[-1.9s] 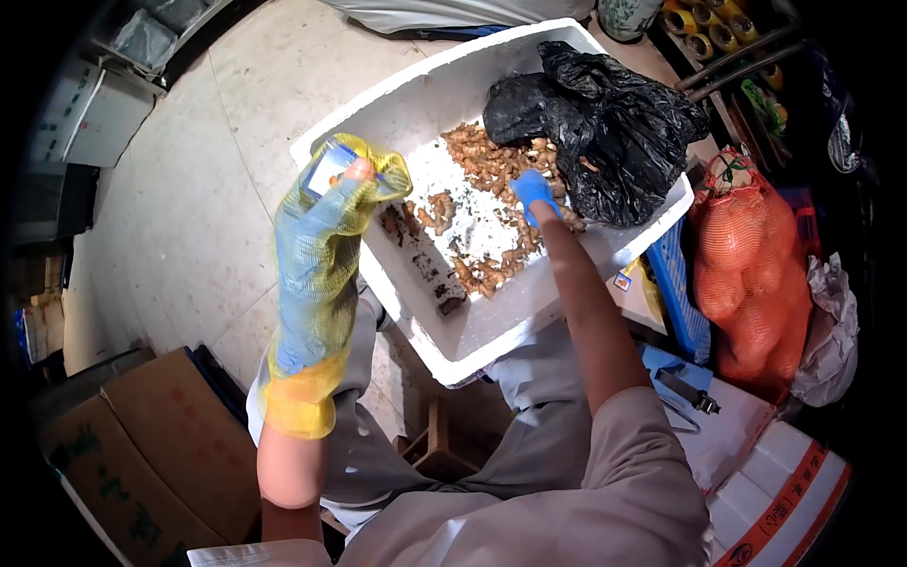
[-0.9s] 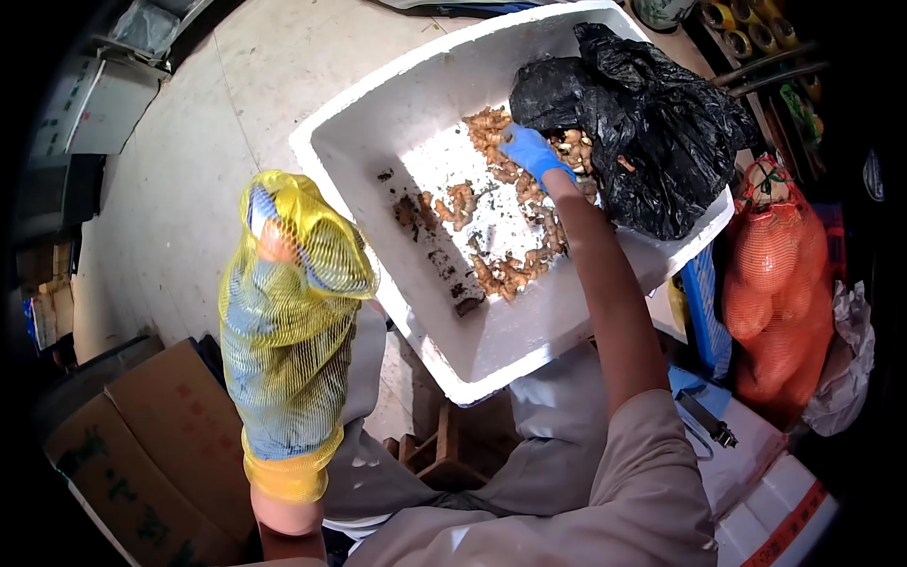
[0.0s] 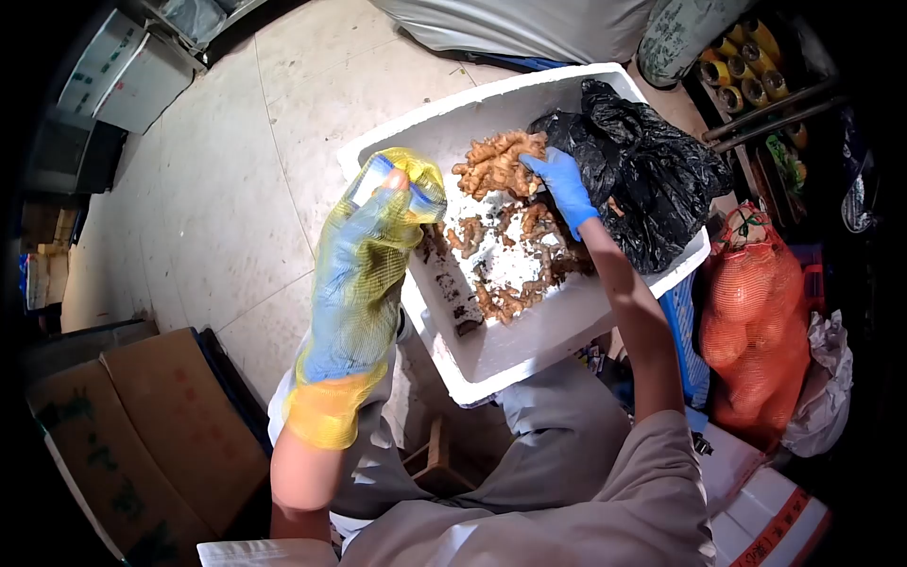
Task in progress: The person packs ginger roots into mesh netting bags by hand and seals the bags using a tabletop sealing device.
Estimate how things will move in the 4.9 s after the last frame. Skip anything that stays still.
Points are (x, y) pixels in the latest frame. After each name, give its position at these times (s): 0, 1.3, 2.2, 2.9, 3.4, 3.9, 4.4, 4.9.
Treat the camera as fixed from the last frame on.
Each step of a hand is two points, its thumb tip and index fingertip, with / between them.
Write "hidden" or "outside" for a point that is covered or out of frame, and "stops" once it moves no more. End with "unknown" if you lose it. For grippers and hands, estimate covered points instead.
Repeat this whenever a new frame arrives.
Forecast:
large knobby ginger root: (499, 164) (544, 243) (709, 283) (601, 347) (557, 494) (530, 532) (518, 543) (496, 531)
yellow mesh bag with label: (361, 276) (360, 290) (355, 310) (376, 342) (449, 376) (459, 412) (470, 413) (490, 361)
left hand: (389, 188)/(411, 163) (397, 193)/(410, 174) (478, 256)/(477, 195) (484, 305)/(511, 197) (537, 400)/(573, 367) (520, 438)/(552, 396) (520, 461)/(555, 409) (516, 424)/(571, 355)
right hand: (518, 157)/(536, 164) (465, 288)/(475, 262) (756, 264)/(744, 219) (664, 318)/(680, 253) (566, 291)/(525, 285) (415, 416)/(369, 398) (371, 362)/(361, 361) (533, 245)/(510, 272)

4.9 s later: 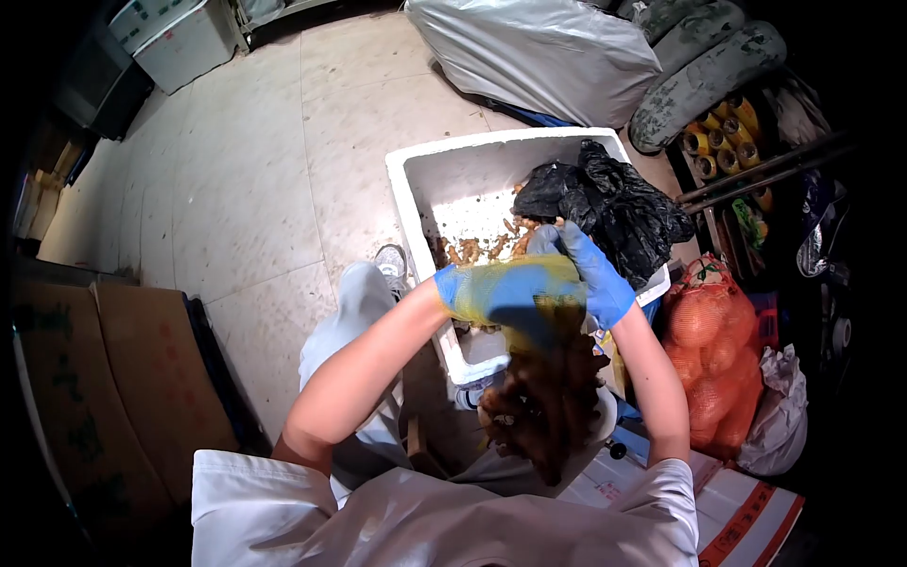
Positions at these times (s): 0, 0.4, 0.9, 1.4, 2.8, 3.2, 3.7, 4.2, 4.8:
large knobby ginger root: (544, 400) (571, 381) (595, 274) (565, 218) (584, 249) (572, 215) (578, 216) (759, 286) (730, 448)
yellow mesh bag with label: (524, 298) (569, 284) (589, 250) (547, 218) (609, 260) (599, 226) (601, 224) (712, 239) (706, 379)
left hand: (542, 340)/(578, 293) (551, 342)/(578, 303) (558, 236)/(559, 222) (533, 202)/(527, 188) (546, 212)/(538, 195) (525, 190)/(527, 179) (529, 188)/(529, 179) (531, 205)/(537, 213) (758, 356)/(756, 305)
right hand: (559, 225)/(540, 244) (645, 241)/(634, 232) (647, 243)/(659, 227) (555, 270)/(557, 254) (714, 270)/(715, 259) (784, 297)/(784, 286) (715, 242)/(664, 223) (808, 170)/(799, 162) (806, 300)/(794, 299)

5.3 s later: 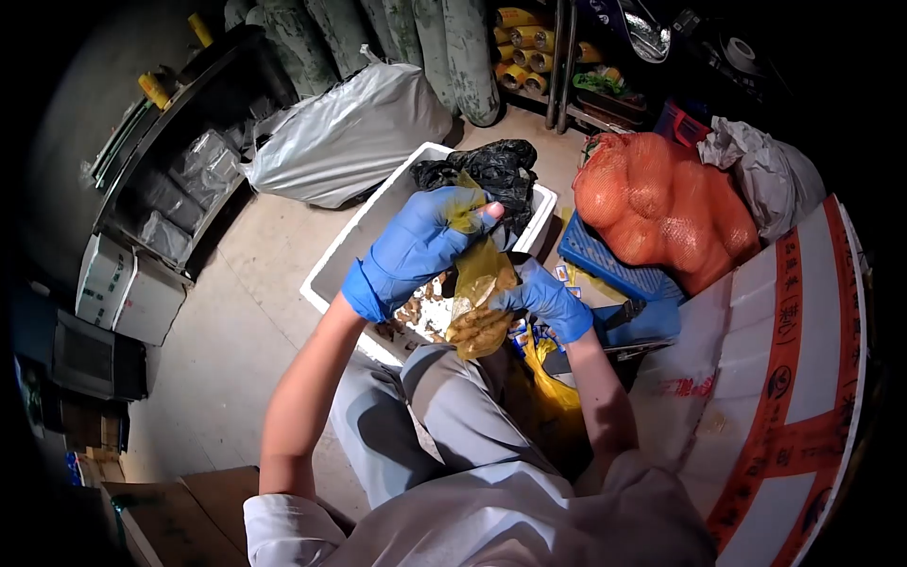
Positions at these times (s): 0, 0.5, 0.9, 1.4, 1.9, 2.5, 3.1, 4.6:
large knobby ginger root: (479, 320) (498, 310) (514, 321) hidden hidden hidden hidden (569, 399)
yellow mesh bag with label: (479, 293) (496, 289) (499, 277) (505, 292) (544, 360) (556, 344) (577, 349) (571, 392)
blue tabletop bag sealer with lever: (631, 326) (631, 326) (631, 326) (631, 326) (631, 326) (645, 315) (630, 323) (719, 350)
left hand: (494, 220)/(488, 226) (490, 172)/(487, 208) (488, 284)/(512, 175) (474, 258)/(472, 247) (538, 329)/(527, 327) (593, 321)/(587, 319) (591, 320)/(588, 318) (586, 351)/(594, 353)
right hand: (489, 301)/(484, 236) (514, 255)/(493, 273) (502, 270)/(489, 289) (493, 306)/(513, 274) (643, 360)/(639, 353) (607, 356)/(610, 335) (523, 365)/(524, 368) (558, 409)/(574, 376)

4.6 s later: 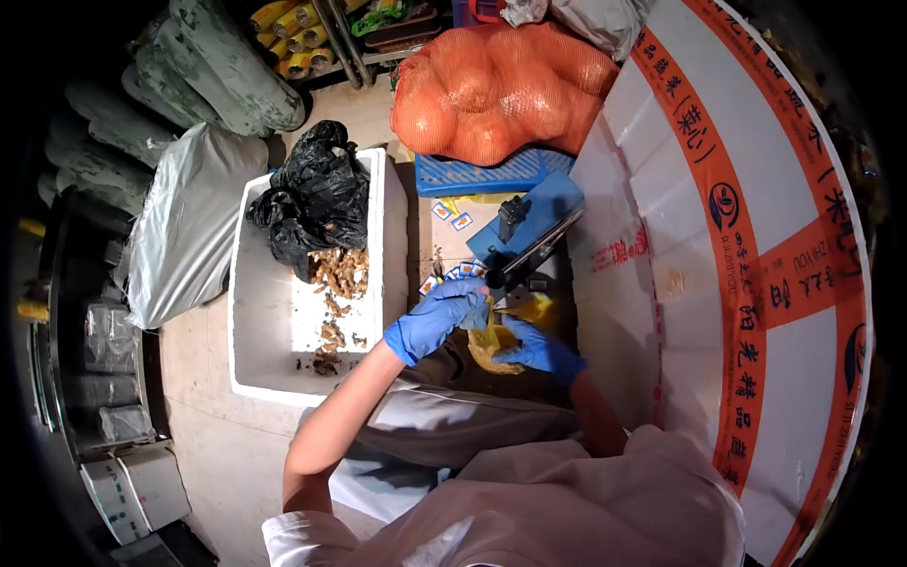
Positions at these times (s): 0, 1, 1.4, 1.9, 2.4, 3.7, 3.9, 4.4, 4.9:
large knobby ginger root: (496, 347) (633, 194) (702, 117) hidden hidden hidden hidden hidden hidden
yellow mesh bag with label: (493, 340) (645, 173) (712, 105) hidden hidden hidden hidden hidden hidden
left hand: (475, 297)/(487, 291) (569, 317)/(536, 193) (652, 178)/(610, 82) unknown
right hand: (495, 359)/(492, 316) (615, 292)/(610, 209) (766, 334)/(752, 255) (732, 304)/(719, 275) (667, 264)/(652, 261) (502, 319)/(505, 328) (513, 329)/(518, 334) (444, 320)/(447, 318) (447, 298)/(447, 300)

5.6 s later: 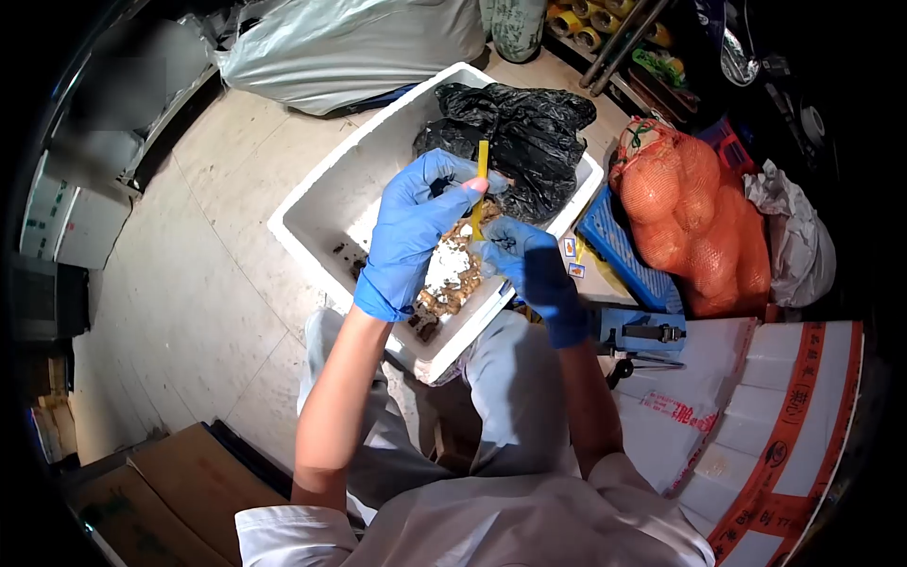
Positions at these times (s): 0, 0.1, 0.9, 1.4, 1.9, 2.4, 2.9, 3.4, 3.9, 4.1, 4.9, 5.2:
yellow mesh bag with label: (479, 206) (461, 219) (485, 196) (455, 232) (427, 221) (431, 202) (411, 209) (411, 223) (413, 228) (404, 235) (403, 228) (387, 233)
left hand: (481, 182)/(483, 181) (463, 184)/(461, 180) (472, 218)/(471, 221) (452, 223)/(457, 213) (432, 202)/(425, 209) (361, 191)/(364, 190) (377, 216)/(369, 219) (390, 218)/(381, 219) (383, 224)/(395, 211) (390, 220)/(385, 216) (377, 222)/(379, 198) (352, 203)/(365, 199)
right hand: (480, 244)/(481, 240) (471, 230)/(472, 217) (502, 165)/(492, 161) (453, 196)/(443, 189) (434, 198)/(433, 190) (483, 175)/(474, 176) (440, 197)/(431, 184) (432, 210)/(421, 193) (452, 207)/(445, 188) (413, 225)/(405, 203) (434, 207)/(421, 195) (399, 235)/(392, 222)

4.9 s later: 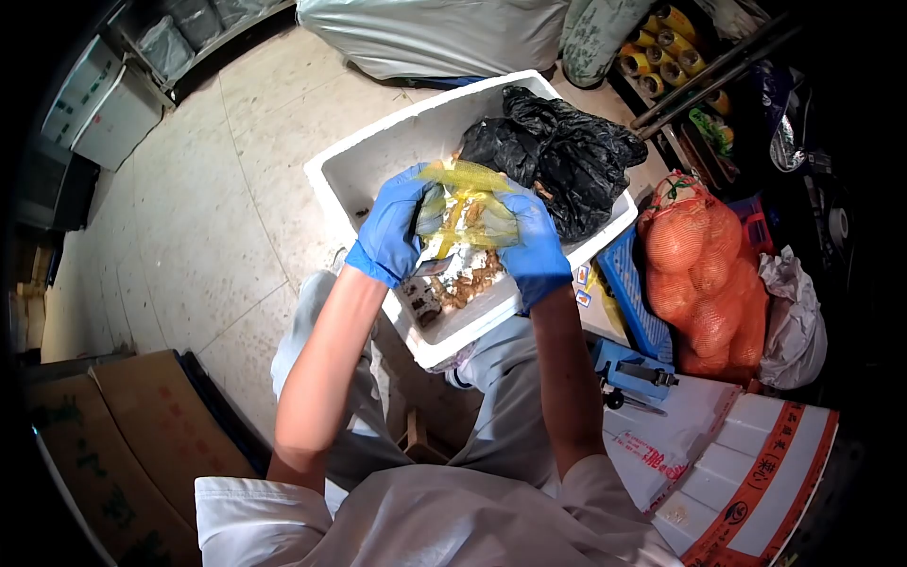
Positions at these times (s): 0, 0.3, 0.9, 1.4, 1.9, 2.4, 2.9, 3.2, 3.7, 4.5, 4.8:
yellow mesh bag with label: (465, 206) (448, 204) (504, 220) (558, 220) (506, 222) (448, 233) (476, 252) (475, 253) (471, 255) (466, 248) (469, 236)
left hand: (445, 190)/(451, 169) (425, 164)/(438, 164) (492, 233)/(495, 205) (487, 190)/(501, 183) (408, 150)/(430, 148) (427, 162)/(422, 178) (436, 167)/(451, 167) (466, 192)/(463, 183) (465, 191)/(464, 184) (468, 218)/(457, 201) (474, 216)/(475, 214)
right hand: (499, 195)/(489, 179) (459, 210)/(453, 197) (481, 220)/(470, 191) (520, 216)/(518, 208) (506, 204)/(480, 191) (497, 184)/(506, 160) (480, 194)/(476, 189) (474, 199)/(474, 195) (476, 199)/(474, 197) (474, 199)/(481, 187) (500, 192)/(486, 197)

